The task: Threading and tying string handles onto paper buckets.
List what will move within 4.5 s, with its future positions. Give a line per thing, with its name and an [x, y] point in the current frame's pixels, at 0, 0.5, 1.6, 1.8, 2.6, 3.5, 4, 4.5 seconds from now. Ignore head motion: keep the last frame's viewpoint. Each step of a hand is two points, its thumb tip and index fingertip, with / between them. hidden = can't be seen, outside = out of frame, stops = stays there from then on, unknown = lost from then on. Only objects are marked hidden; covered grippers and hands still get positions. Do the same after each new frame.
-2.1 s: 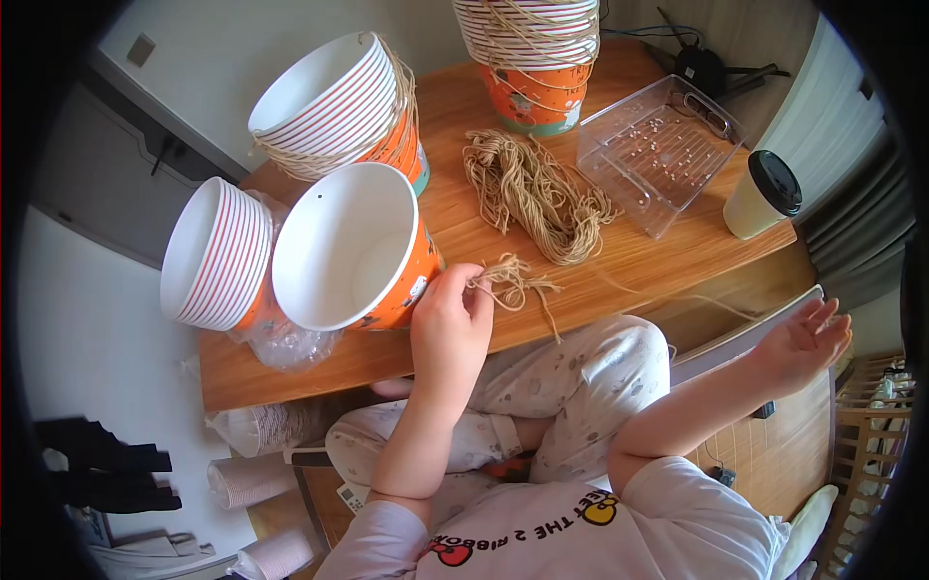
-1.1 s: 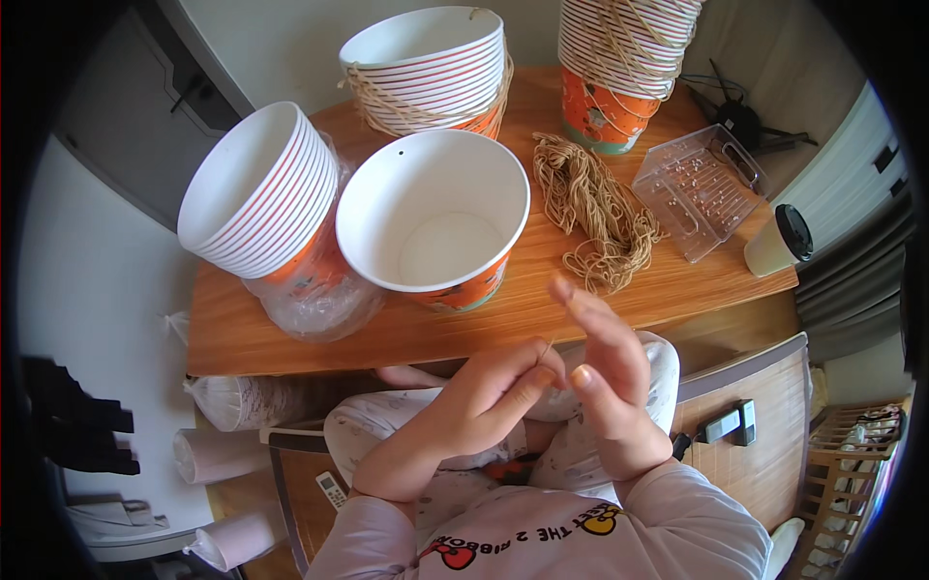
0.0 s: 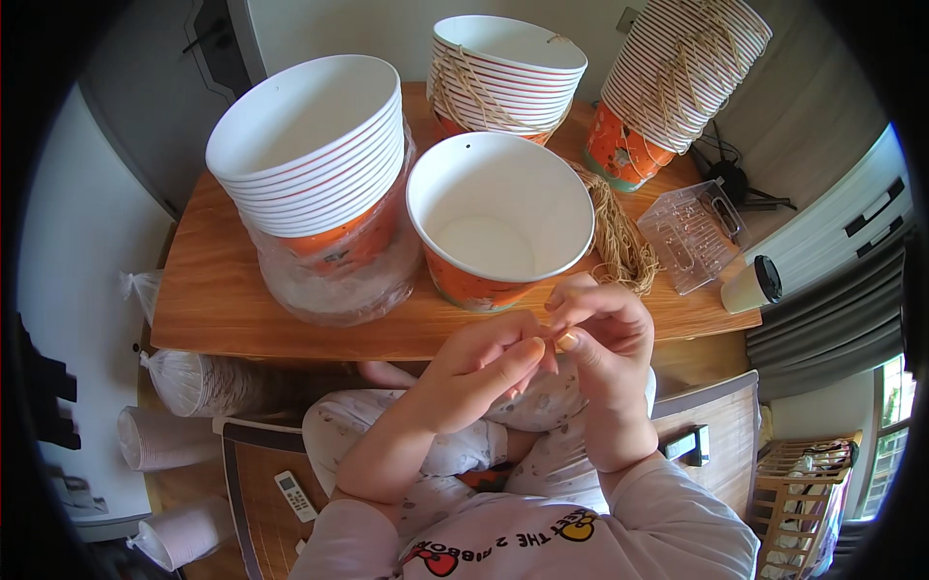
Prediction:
orange paper bucket: [498, 219] [498, 219] [498, 219] [498, 219] [498, 219] [528, 242] [522, 240] [520, 239]
piece of tan twine: [555, 338] [553, 352] [548, 342] [547, 336] [523, 329] [510, 322] [514, 313] [515, 305]
left hand: [532, 343]/[546, 368] [536, 354]/[537, 370] [535, 348]/[533, 341] [531, 345]/[526, 340] [521, 334]/[511, 332] [501, 332]/[492, 325] [511, 321]/[492, 321] [518, 326]/[495, 323]
right hand: [559, 347]/[565, 309] [552, 354]/[602, 309] [555, 336]/[610, 321] [553, 328]/[599, 322] [575, 291]/[598, 244] [545, 319]/[551, 284] [545, 316]/[518, 276] [542, 326]/[527, 274]

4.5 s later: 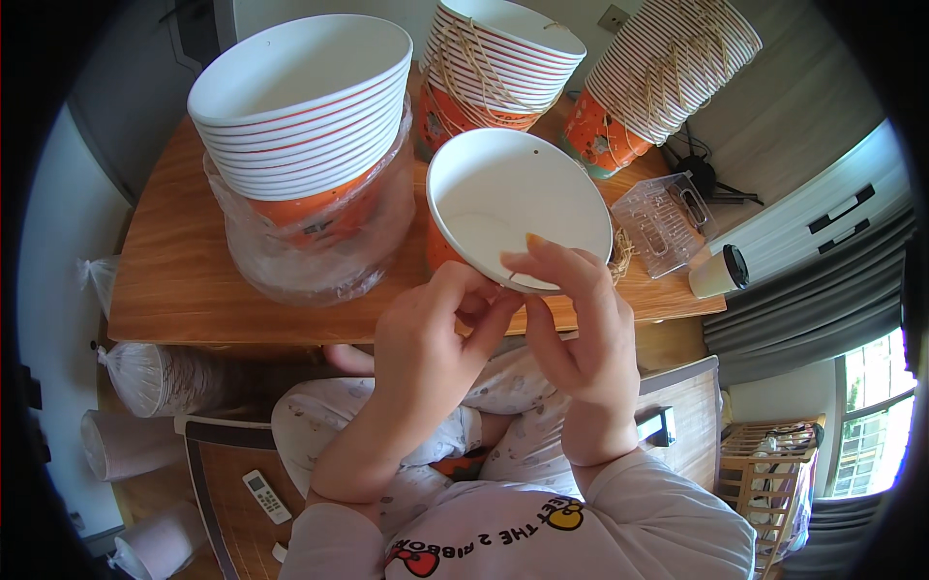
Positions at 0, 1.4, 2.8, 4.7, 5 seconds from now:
piece of tan twine: [511, 280] [519, 321] [503, 302] [480, 293] [490, 298]
left hand: [513, 301]/[490, 298] [507, 319]/[510, 307] [497, 332]/[503, 317] [474, 304]/[471, 287] [475, 316]/[478, 294]
right hand: [538, 301]/[531, 246] [500, 394]/[502, 380] [507, 336]/[548, 320] [486, 297]/[511, 271] [499, 299]/[502, 276]

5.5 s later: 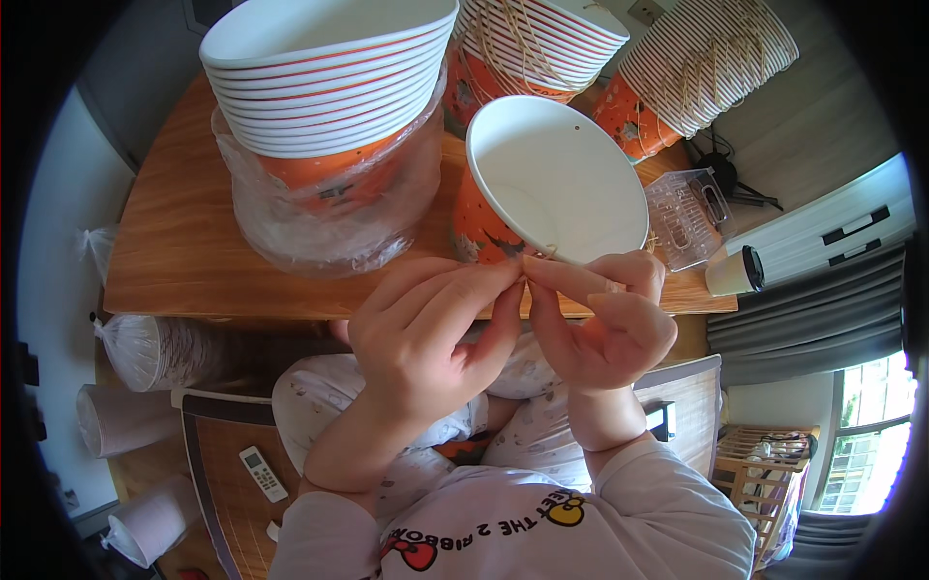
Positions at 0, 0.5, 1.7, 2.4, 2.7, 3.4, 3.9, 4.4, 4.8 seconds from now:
orange paper bucket: [549, 183] [548, 183] [550, 189] [548, 187] [547, 186] [548, 188] [550, 189] [551, 206] [567, 226]
piece of tan twine: [524, 273] [519, 284] [546, 282] [537, 280] [535, 279] [533, 282] [536, 294] [501, 357] [549, 376]
left hand: [499, 286]/[506, 269] [499, 294]/[500, 275] [528, 290]/[537, 282] [522, 291]/[526, 281] [517, 291]/[520, 278] [520, 286]/[522, 290] [535, 317]/[537, 316] [537, 302]/[542, 297] [504, 299]/[512, 307]
right hand: [533, 281]/[539, 266] [528, 282]/[561, 270] [553, 306]/[607, 294] [531, 295]/[568, 278] [529, 292]/[566, 276] [517, 322]/[556, 297] [498, 359]/[492, 353] [482, 400]/[487, 401] [607, 488]/[604, 466]

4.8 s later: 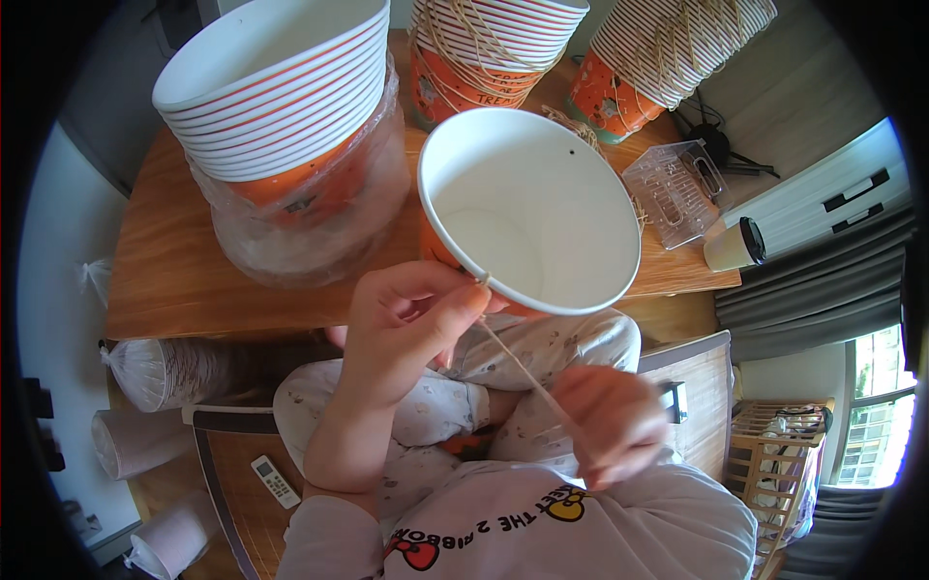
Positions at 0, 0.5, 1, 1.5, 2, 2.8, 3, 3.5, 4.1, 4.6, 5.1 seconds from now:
orange paper bucket: [525, 213] [508, 265] [488, 261] [580, 195] [576, 210] [581, 207] [587, 206] [531, 225] stops
piece of tan twine: [525, 371] [550, 327] [527, 312] [603, 241] [575, 231] [643, 237] [648, 238] [596, 271] [571, 290] [592, 286] [574, 278]
left hand: [471, 295]/[483, 302] [423, 353]/[431, 360] [311, 365]/[354, 326] [552, 421]/[534, 405] [543, 359]/[573, 341] [522, 308]/[541, 308] [470, 284]/[509, 292] [417, 310]/[450, 354] [474, 371]/[487, 376] [468, 353]/[479, 365] [465, 349]/[479, 356]
right hand: [596, 485]/[594, 461] [667, 257]/[638, 269] [649, 303]/[636, 320] [614, 343]/[599, 368] [565, 292]/[544, 317] [663, 293]/[643, 301] [662, 293]/[648, 300] [621, 407]/[650, 394] [574, 579]/[578, 551] [526, 526]/[509, 481] [539, 494]/[544, 462]

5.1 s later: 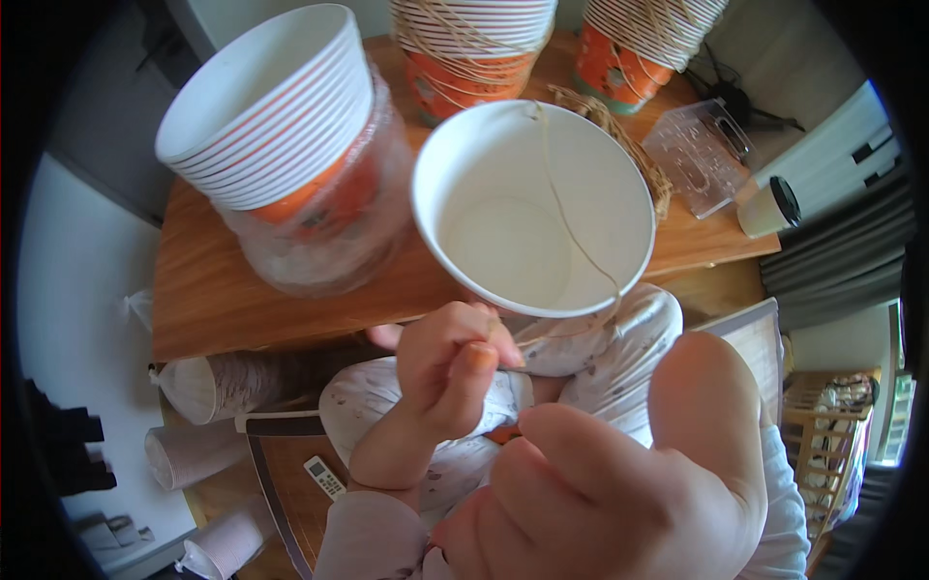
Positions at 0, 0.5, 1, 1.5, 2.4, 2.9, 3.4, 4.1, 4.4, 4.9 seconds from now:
piece of tan twine: [592, 261] [604, 262] [606, 264] [608, 264] [576, 273] [578, 277] [579, 268] [577, 263] stops
left hand: [483, 343]/[501, 349] [478, 338]/[501, 345] [491, 335]/[511, 319] [561, 324]/[524, 275] [492, 347]/[481, 319] [553, 355]/[539, 331] [525, 352]/[520, 356] [513, 366]/[511, 365] [513, 373]/[512, 362] [512, 370]/[509, 357]
right hand: [553, 491]/[556, 460] [563, 547]/[573, 544] [644, 405]/[555, 394] unknown

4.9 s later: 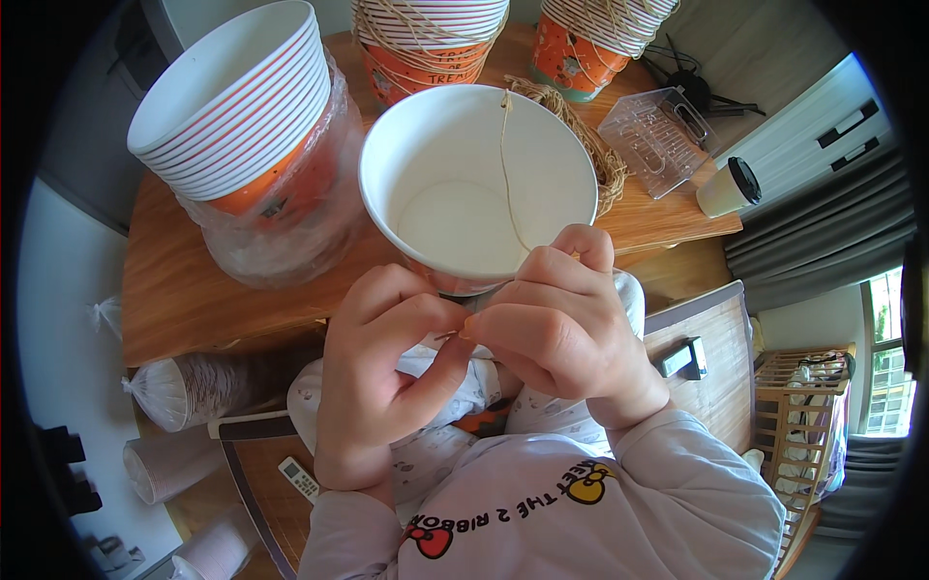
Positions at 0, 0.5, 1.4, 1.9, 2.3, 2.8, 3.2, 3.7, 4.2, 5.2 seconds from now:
piece of tan twine: [515, 232] [515, 230] [534, 230] [522, 218] [513, 201] [500, 193] [534, 211] [548, 221] stops
left hand: [462, 346]/[457, 332] [456, 341]/[453, 331] [438, 298]/[432, 299] [445, 292]/[438, 295] [452, 289]/[440, 292] [467, 290]/[448, 280] [476, 302]/[481, 286] [480, 297]/[485, 285] [489, 306]/[488, 289] [477, 299]/[478, 275]
right hand: [486, 339]/[479, 325] [483, 335]/[476, 320] [518, 303]/[540, 279] [504, 284]/[507, 257] [501, 281]/[447, 237] [506, 287]/[466, 233] [528, 345]/[508, 339] [513, 337]/[527, 323] [503, 336]/[534, 309] [516, 325]/[549, 342]

